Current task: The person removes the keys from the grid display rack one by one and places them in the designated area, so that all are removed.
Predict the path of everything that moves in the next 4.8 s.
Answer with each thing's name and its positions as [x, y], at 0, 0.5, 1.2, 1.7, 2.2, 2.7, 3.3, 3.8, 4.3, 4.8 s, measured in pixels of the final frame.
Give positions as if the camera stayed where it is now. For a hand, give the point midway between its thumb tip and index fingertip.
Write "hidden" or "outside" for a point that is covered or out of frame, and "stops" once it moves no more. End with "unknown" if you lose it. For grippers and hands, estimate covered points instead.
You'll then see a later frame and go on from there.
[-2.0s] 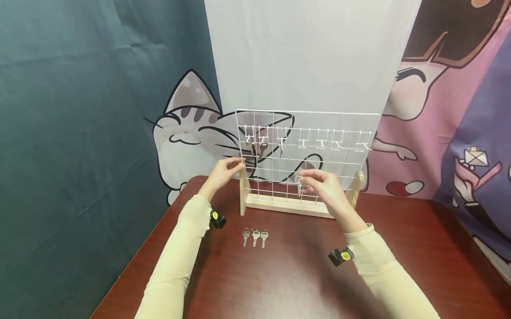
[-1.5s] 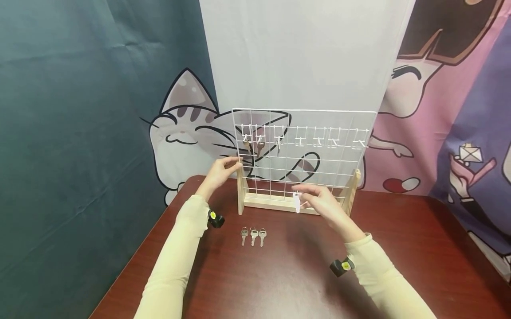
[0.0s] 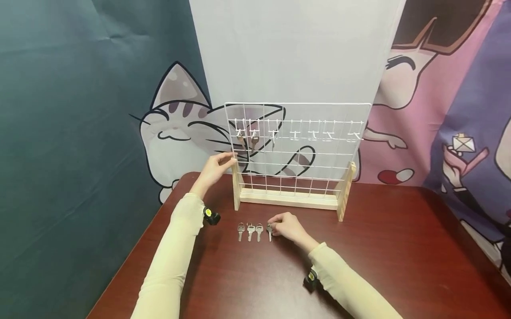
silver key with ring: [273, 142] [273, 142] [273, 142] [273, 142] [273, 142] [273, 142] [273, 142] [273, 142] [270, 149] [272, 153]
right hand: [269, 226] [266, 227] [271, 230] [271, 228] [270, 228] [268, 223] [272, 184] [273, 147] [271, 142] [273, 143]

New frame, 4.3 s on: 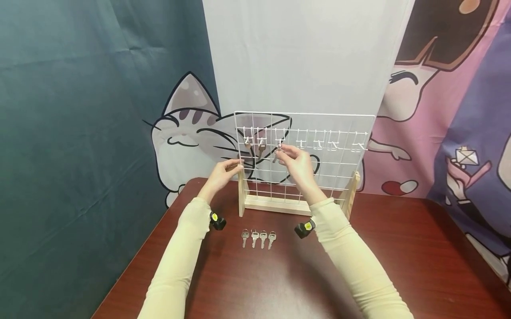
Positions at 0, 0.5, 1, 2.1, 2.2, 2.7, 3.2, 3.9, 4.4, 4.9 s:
silver key with ring: [276, 156] [278, 159] [281, 162] [298, 208] [298, 215] [291, 231] [285, 239] [282, 239] stops
right hand: [277, 148] [279, 149] [279, 155] [294, 202] [295, 208] [291, 225] [284, 234] [282, 233] unknown

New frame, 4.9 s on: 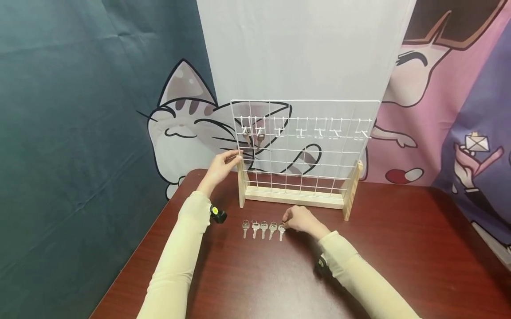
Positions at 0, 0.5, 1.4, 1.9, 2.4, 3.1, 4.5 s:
silver key with ring: [260, 140] [260, 140] [260, 140] [260, 140] [258, 143] [255, 145] [286, 163]
right hand: [285, 224] [285, 210] [267, 151] [259, 143] [256, 139] [256, 138] [281, 155]

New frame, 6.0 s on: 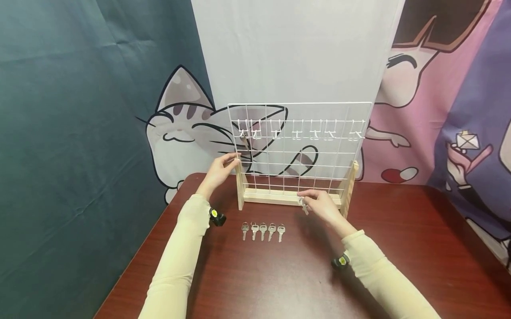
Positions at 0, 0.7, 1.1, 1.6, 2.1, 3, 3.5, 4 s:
silver key with ring: [303, 205] [295, 227] [293, 231] [294, 232] [296, 232] [292, 233] stops
right hand: [301, 198] [294, 221] [292, 226] [291, 225] [292, 225] [295, 230] [294, 230] [293, 225]

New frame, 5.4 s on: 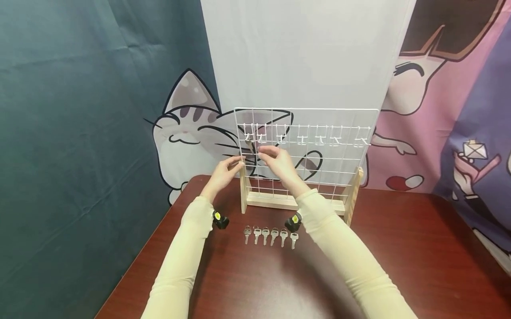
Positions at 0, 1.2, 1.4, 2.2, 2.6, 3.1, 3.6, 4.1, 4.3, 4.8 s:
silver key with ring: [249, 145] [242, 151] [242, 151] [295, 163] [317, 172] [330, 191] [327, 206] [311, 229] [308, 234] hidden
right hand: [258, 151] [239, 144] [240, 145] [291, 156] [316, 166] [326, 183] [332, 199] [315, 221] [311, 226] unknown

